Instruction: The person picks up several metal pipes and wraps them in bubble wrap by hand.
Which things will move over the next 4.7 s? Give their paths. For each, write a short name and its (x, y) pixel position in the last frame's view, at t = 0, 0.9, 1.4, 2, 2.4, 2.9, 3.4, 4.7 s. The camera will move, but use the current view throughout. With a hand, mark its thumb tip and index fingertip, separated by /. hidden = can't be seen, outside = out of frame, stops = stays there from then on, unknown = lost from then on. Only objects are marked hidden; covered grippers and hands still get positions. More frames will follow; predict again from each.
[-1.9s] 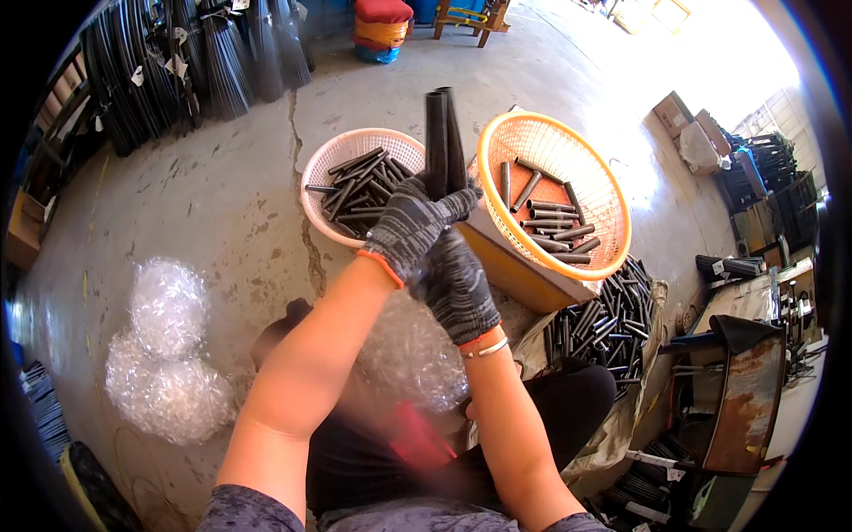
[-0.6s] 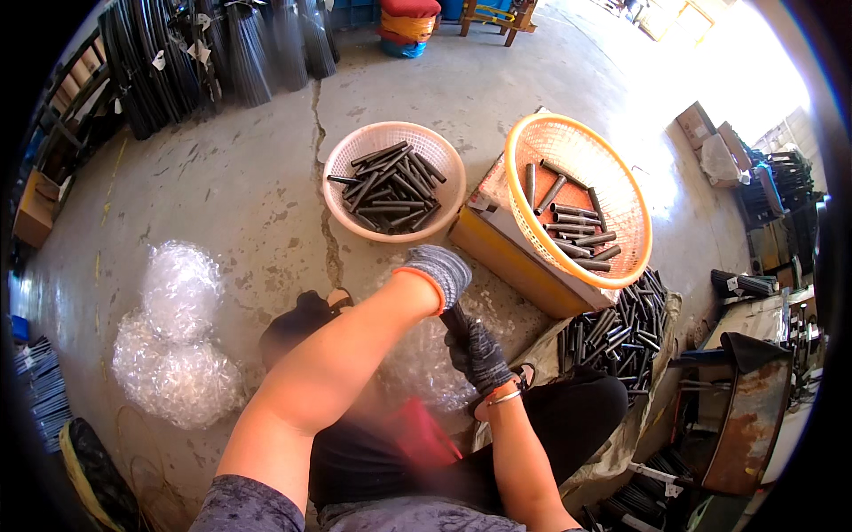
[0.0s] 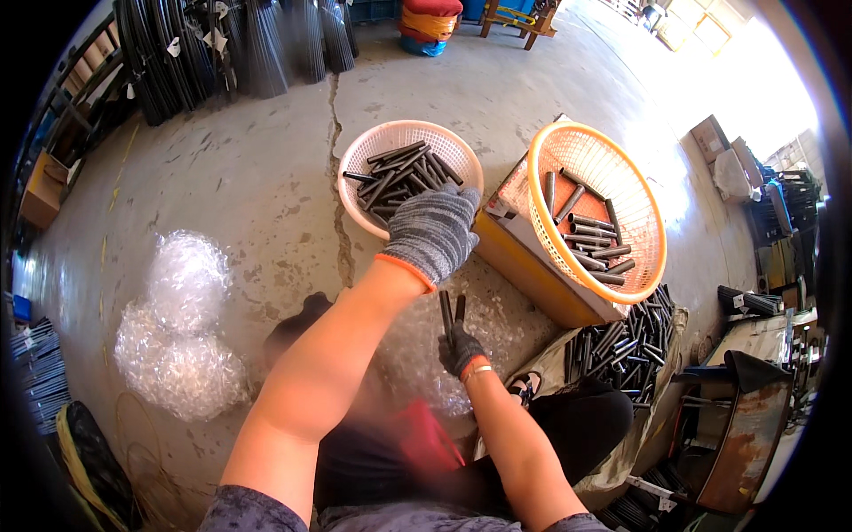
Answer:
bunch of dark metal pipes: (591, 241) (591, 241) (591, 241) (591, 241) (588, 235) (608, 219) (601, 268) (604, 298)
left hand: (474, 235)/(468, 207) (472, 291)/(476, 259) (501, 334)/(511, 334) (485, 306)/(492, 296) (482, 303)/(490, 285) (495, 301)/(502, 278) (558, 296)/(554, 268) (560, 308)/(555, 304)
right hand: (458, 317)/(449, 330) (491, 335)/(485, 320) (585, 330)/(558, 314) (613, 257)/(611, 246) (583, 236)/(580, 233) (601, 219)/(600, 211) (575, 268)/(579, 237) (584, 258)/(584, 253)

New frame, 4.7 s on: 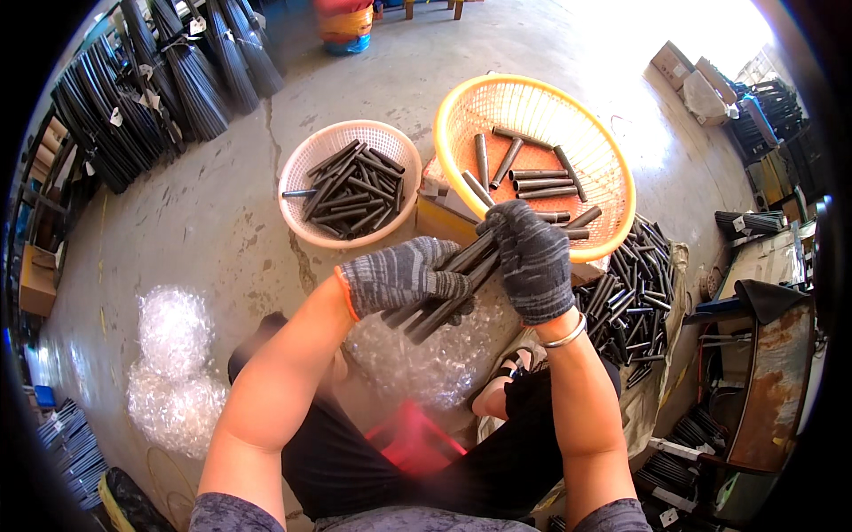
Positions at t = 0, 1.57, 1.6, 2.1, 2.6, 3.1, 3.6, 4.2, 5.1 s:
bunch of dark metal pipes: (450, 283) (274, 271) (268, 270) (297, 266) (285, 269) (276, 308) (362, 293) (294, 279) (324, 278)
left hand: (473, 289)/(479, 283) (377, 251)/(404, 215) (377, 251)/(402, 215) (387, 239)/(388, 229) (367, 227)/(360, 218) (387, 277)/(394, 270) (415, 284)/(444, 229) (401, 220)/(416, 222) (413, 224)/(429, 226)
right hand: (501, 221)/(501, 216) (476, 292)/(480, 291) (481, 301)/(484, 300) (468, 300)/(462, 300) (459, 346)/(462, 351) (369, 326)/(359, 282) (460, 254)/(454, 266) (455, 373)/(457, 368) (455, 376)/(459, 370)

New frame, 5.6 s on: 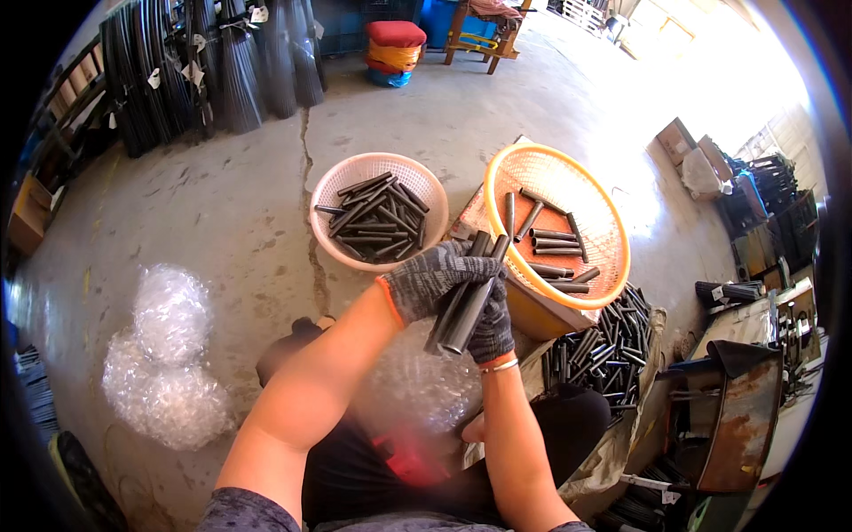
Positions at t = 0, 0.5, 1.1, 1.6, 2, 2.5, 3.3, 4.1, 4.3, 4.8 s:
bunch of dark metal pipes: (469, 293) (459, 270) (456, 286) (464, 278) (473, 279) (470, 271) (466, 254) (458, 237) (480, 247) (467, 226)
left hand: (494, 263)/(500, 273) (493, 250)/(496, 253) (493, 270)/(494, 275) (490, 259)/(499, 262) (491, 275)/(496, 278) (489, 274)/(496, 273) (488, 254)/(493, 257) (484, 245)/(492, 248) (493, 255)/(501, 258) (484, 244)/(492, 249)
right hand: (463, 299)/(460, 280) (453, 383)/(456, 375) (436, 360)/(437, 353) (497, 281)/(499, 261) (438, 373)/(440, 369) (501, 294)/(504, 271) (470, 315)/(475, 296) (469, 342)/(470, 335) (499, 280)/(484, 263) (441, 419)/(441, 410)

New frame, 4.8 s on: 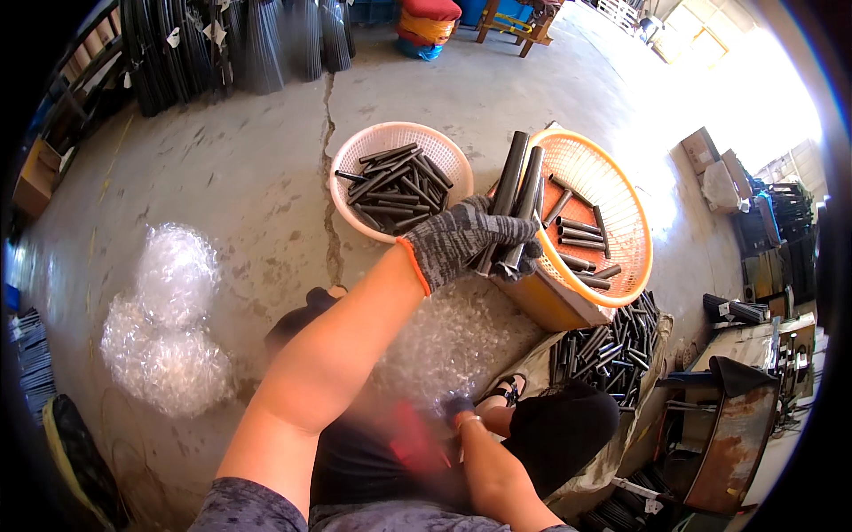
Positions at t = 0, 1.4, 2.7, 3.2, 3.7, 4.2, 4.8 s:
bunch of dark metal pipes: (511, 206) (522, 221) (525, 205) (522, 217) (521, 205) (521, 205) (544, 206)
left hand: (529, 227)/(534, 233) (540, 242)/(544, 247) (534, 236)/(538, 243) (533, 245)/(537, 247) (538, 242)/(541, 247) (535, 252)/(537, 253) (549, 259)/(554, 257)
right hand: (446, 401)/(447, 391) (478, 283)/(480, 273) (476, 347)/(479, 338) (464, 311)/(465, 305) (516, 284)/(507, 271) (452, 381)/(451, 373) (504, 266)/(497, 254)

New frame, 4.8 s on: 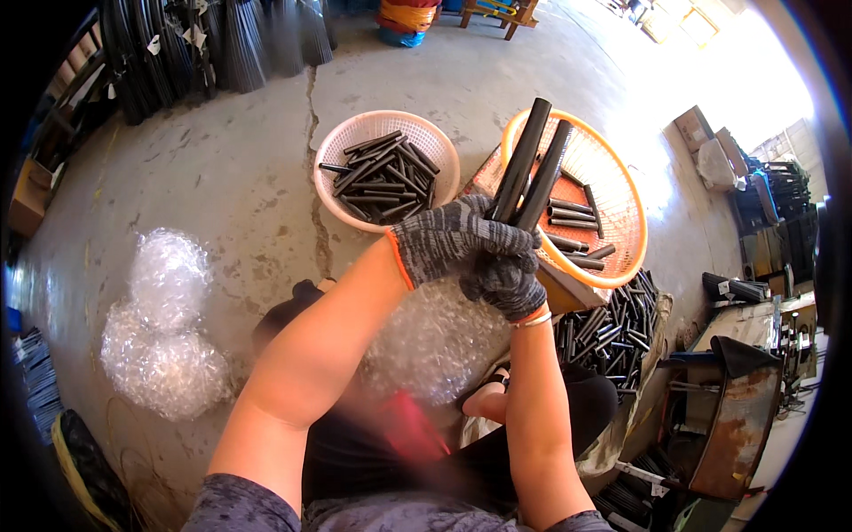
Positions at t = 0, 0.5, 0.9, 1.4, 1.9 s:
bunch of dark metal pipes: (520, 186) (453, 154) (463, 157) (500, 183) (427, 141)
left hand: (526, 240)/(532, 238) (493, 179)/(488, 181) (504, 193)/(497, 198) (494, 203)/(489, 199) (470, 165)/(468, 176)
right hand: (485, 251)/(477, 238) (452, 317)/(453, 317) (459, 334)/(464, 325) (448, 290)/(446, 294) (462, 303)/(461, 299)

